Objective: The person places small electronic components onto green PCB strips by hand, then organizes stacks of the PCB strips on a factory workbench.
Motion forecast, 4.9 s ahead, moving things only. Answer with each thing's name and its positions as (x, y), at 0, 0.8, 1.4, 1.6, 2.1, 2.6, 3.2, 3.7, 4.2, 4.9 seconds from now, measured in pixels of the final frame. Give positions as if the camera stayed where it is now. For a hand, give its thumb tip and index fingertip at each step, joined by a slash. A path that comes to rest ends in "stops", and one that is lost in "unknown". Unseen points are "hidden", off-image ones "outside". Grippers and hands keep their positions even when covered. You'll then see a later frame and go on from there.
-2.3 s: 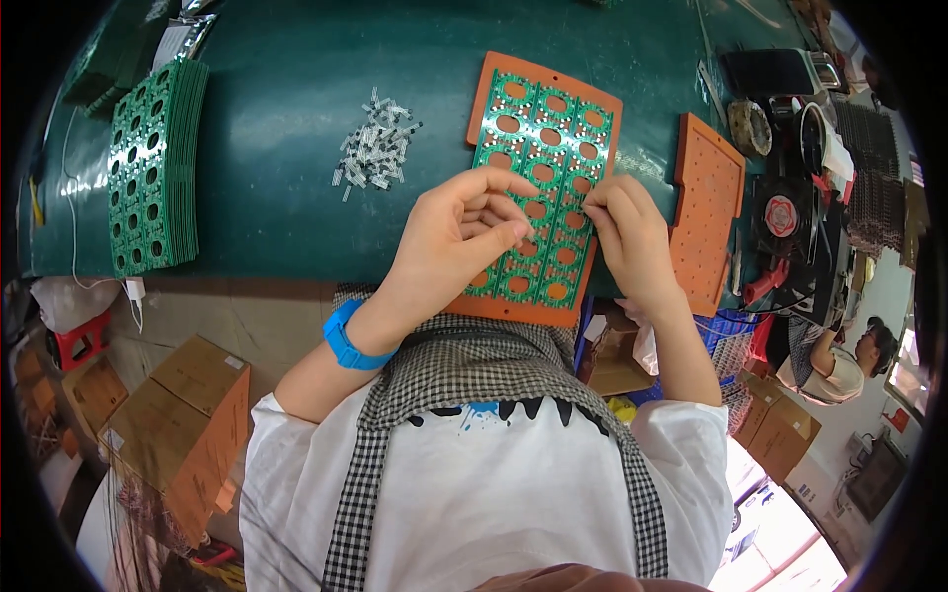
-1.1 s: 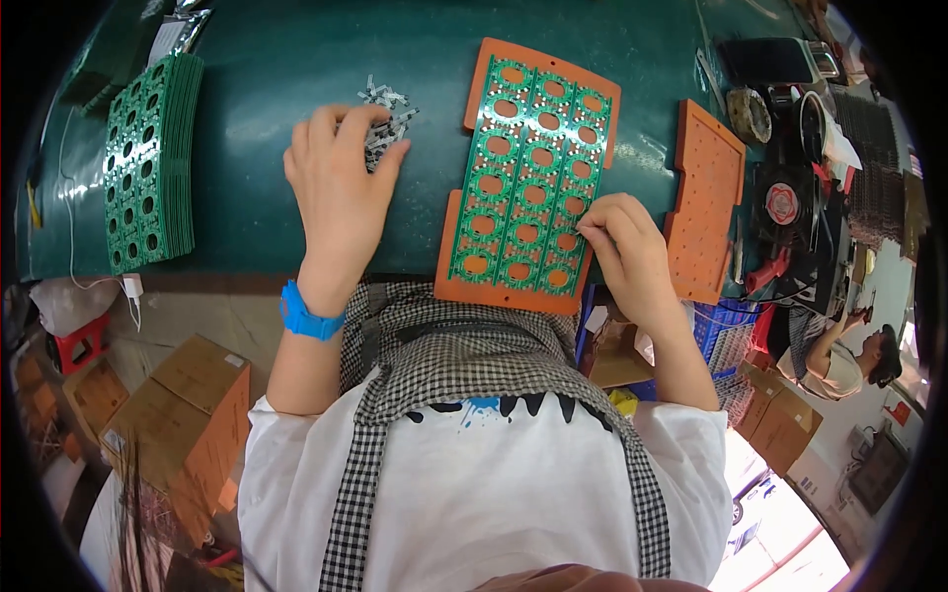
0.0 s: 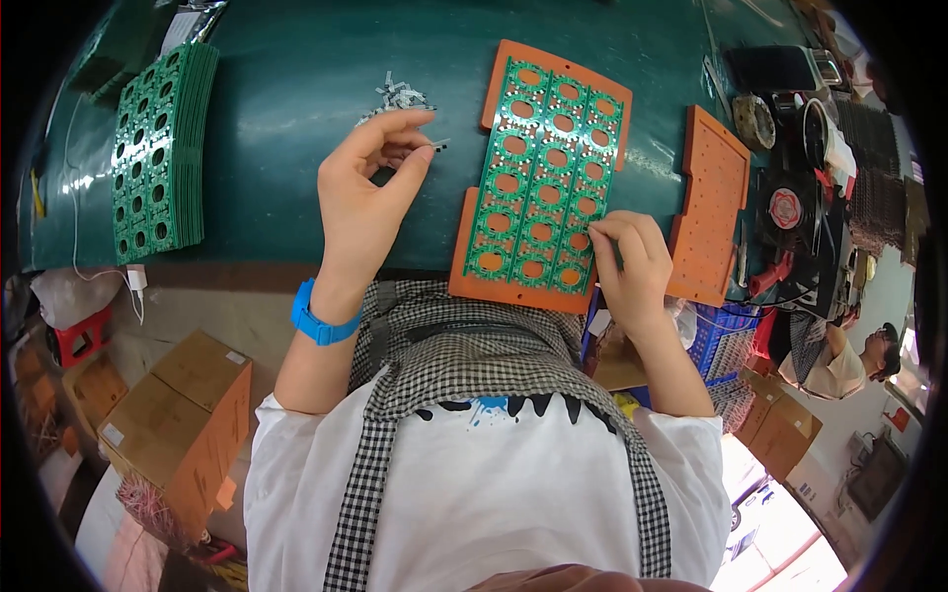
small metal and black component: (440, 145) (486, 187) (542, 232) (544, 244) (583, 253) (581, 257) hidden hidden hidden hidden
small metal and black component: hidden hidden hidden hidden hidden hidden hidden (460, 117) (493, 95) hidden
left hand: (425, 149)/(430, 116) (472, 193)/(480, 160) (530, 236)/(540, 196) (530, 244)/(544, 209) (373, 107)/(382, 91) (494, 186)/(504, 175) (446, 148)/(456, 137) (447, 125)/(463, 105) (483, 102)/(499, 85) (544, 43)/(551, 37)
right hand: (594, 233)/(599, 226) (594, 236)/(597, 228) (559, 251)/(568, 234) (550, 251)/(554, 238) (595, 254)/(596, 244) (589, 258)/(595, 252) (582, 260)/(592, 253) (586, 265)/(588, 257) (581, 263)/(586, 255) (552, 317)/(562, 315)

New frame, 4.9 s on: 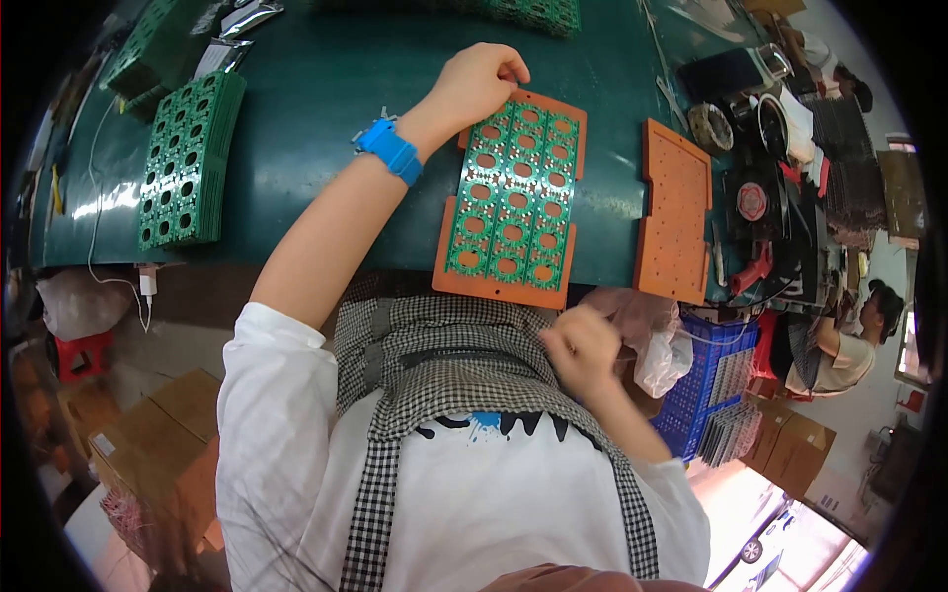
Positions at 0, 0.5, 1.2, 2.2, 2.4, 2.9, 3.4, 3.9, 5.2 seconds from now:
orange tray with green PCB panel: (515, 194) (596, 236) (518, 222) stops
small metal and black component: hidden hidden hidden hidden (437, 168) (474, 202) (510, 160) hidden hidden
small metal and black component: hidden hidden hidden hidden hidden hidden hidden (461, 196) (492, 214)
left hand: (511, 80)/(517, 75) (486, 181)/(493, 162) (467, 205)/(458, 167) (415, 170)/(408, 158) (432, 173)/(434, 150) (469, 202)/(474, 174) (452, 188)/(457, 178) (452, 188)/(455, 169) (474, 218)/(487, 166)
right hand: (535, 326)/(545, 324) (704, 252)/(684, 229) (493, 196)/(498, 182) (520, 135)/(522, 129) (521, 148)/(512, 130) (483, 196)/(483, 185) (519, 159)/(523, 152) (514, 179)/(515, 163) (501, 223)/(497, 206)

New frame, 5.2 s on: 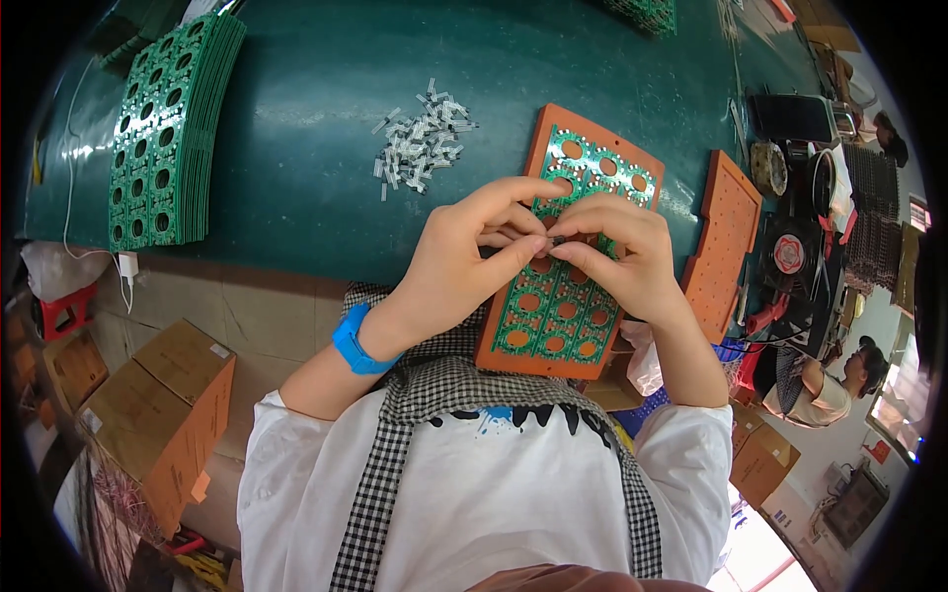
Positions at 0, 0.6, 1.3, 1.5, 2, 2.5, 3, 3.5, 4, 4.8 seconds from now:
small metal and black component: (551, 240) (574, 205) hidden hidden hidden hidden hidden hidden hidden hidden
small metal and black component: hidden hidden hidden hidden hidden (454, 164) (472, 184) (536, 247) hidden hidden
left hand: (530, 241)/(556, 184) (503, 219)/(520, 204) (503, 214)/(518, 195) (504, 216)/(520, 191) (517, 232)/(529, 187) (446, 173)/(442, 148) (475, 194)/(475, 176) (526, 247)/(541, 204) (480, 200)/(499, 185) (472, 204)/(496, 169)
right hand: (557, 249)/(557, 230) (583, 208)/(585, 202) (572, 213)/(578, 206) (572, 216)/(574, 207) (567, 229)/(570, 211) (566, 247)/(570, 241) (562, 257)/(563, 248) (547, 248)/(551, 228) (553, 289)/(559, 280) (551, 291)/(556, 278)

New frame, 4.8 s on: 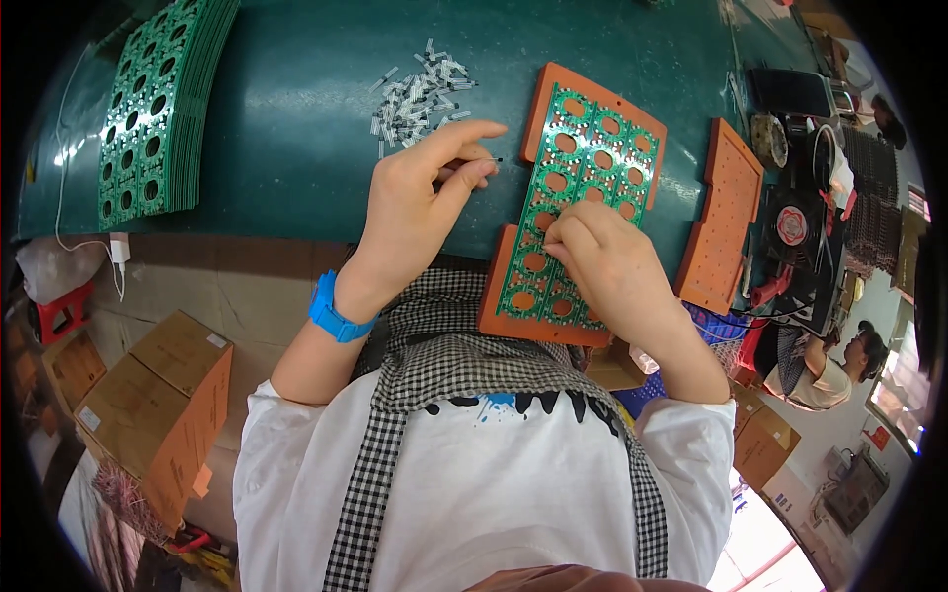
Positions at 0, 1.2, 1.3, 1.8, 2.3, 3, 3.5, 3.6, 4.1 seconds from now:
small metal and black component: (496, 160) (524, 234) (526, 234) (544, 263) hidden hidden hidden hidden hidden
small metal and black component: hidden hidden hidden hidden hidden (539, 256) (559, 301) (578, 314) (570, 278)
left hand: (472, 164)/(496, 128) (506, 230)/(520, 191) (509, 234)/(524, 195) (526, 257)/(543, 223) (493, 208)/(502, 185) (526, 242)/(536, 217) (551, 283)/(565, 252) (543, 269)/(555, 239) (531, 245)/(541, 216)
right hand: (555, 254)/(561, 240) (557, 262)/(559, 246) (556, 260)/(555, 246) (554, 272)/(559, 253) (551, 282)/(551, 273) (537, 297)/(543, 279) (571, 310)/(574, 303) (583, 309)/(586, 301) (574, 283)/(584, 277)

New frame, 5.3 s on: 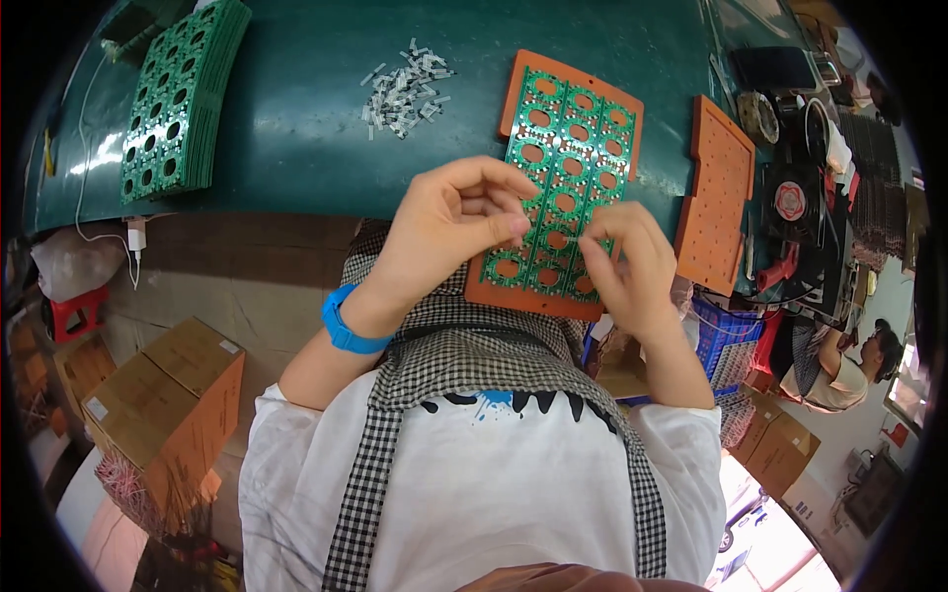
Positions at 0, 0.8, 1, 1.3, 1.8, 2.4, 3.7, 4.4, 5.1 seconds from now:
small metal and black component: hidden hidden hidden hidden hidden hidden (570, 179) (584, 165) hidden
small metal and black component: hidden hidden hidden hidden hidden hidden hidden (500, 140) (549, 178)
left hand: (525, 226)/(535, 197) (497, 189)/(500, 161) (495, 186)/(500, 160) (494, 186)/(501, 161) (497, 187)/(500, 160) (488, 166)/(487, 123) (530, 182)/(543, 152) (487, 133)/(498, 120) (534, 173)/(539, 165)
right hand: (576, 246)/(589, 234) (579, 225)/(591, 215) (579, 227)/(589, 216) (579, 228)/(590, 216) (567, 238)/(579, 229) (588, 203)/(591, 190) (576, 189)/(578, 171) (593, 170)/(596, 161) (575, 197)/(574, 164)

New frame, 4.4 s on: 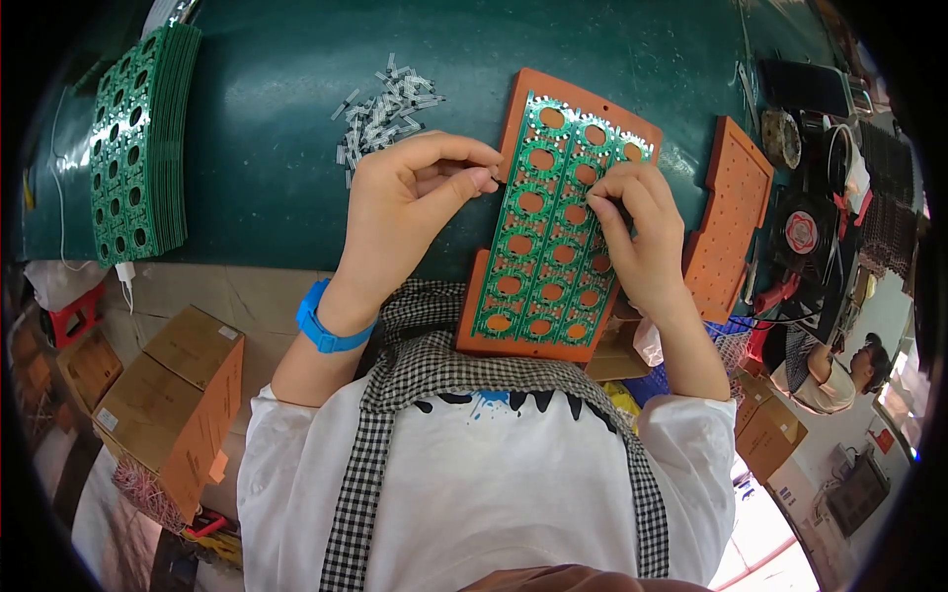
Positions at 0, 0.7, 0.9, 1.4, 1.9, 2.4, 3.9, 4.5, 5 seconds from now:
small metal and black component: (496, 179) (548, 228) (560, 248) (598, 155) hidden hidden hidden hidden hidden
small metal and black component: hidden hidden hidden hidden hidden (530, 230) (593, 116) hidden hidden
small metal and black component: hidden hidden hidden hidden hidden hidden hidden (477, 145) (503, 166)
left hand: (481, 171)/(495, 154) (533, 223)/(538, 211) (548, 250)/(554, 235) (503, 180)/(522, 155) (481, 177)/(520, 167) (517, 230)/(573, 174) (404, 140)/(395, 132) (469, 150)/(474, 140) (496, 170)/(504, 163)
right hand: (598, 200)/(602, 193) (575, 241)/(578, 214) (577, 263)/(575, 245) (607, 161)/(611, 154) (605, 163)/(610, 154) (547, 243)/(534, 210) (603, 118)/(615, 118) (606, 133)/(615, 120) (585, 155)/(590, 134)

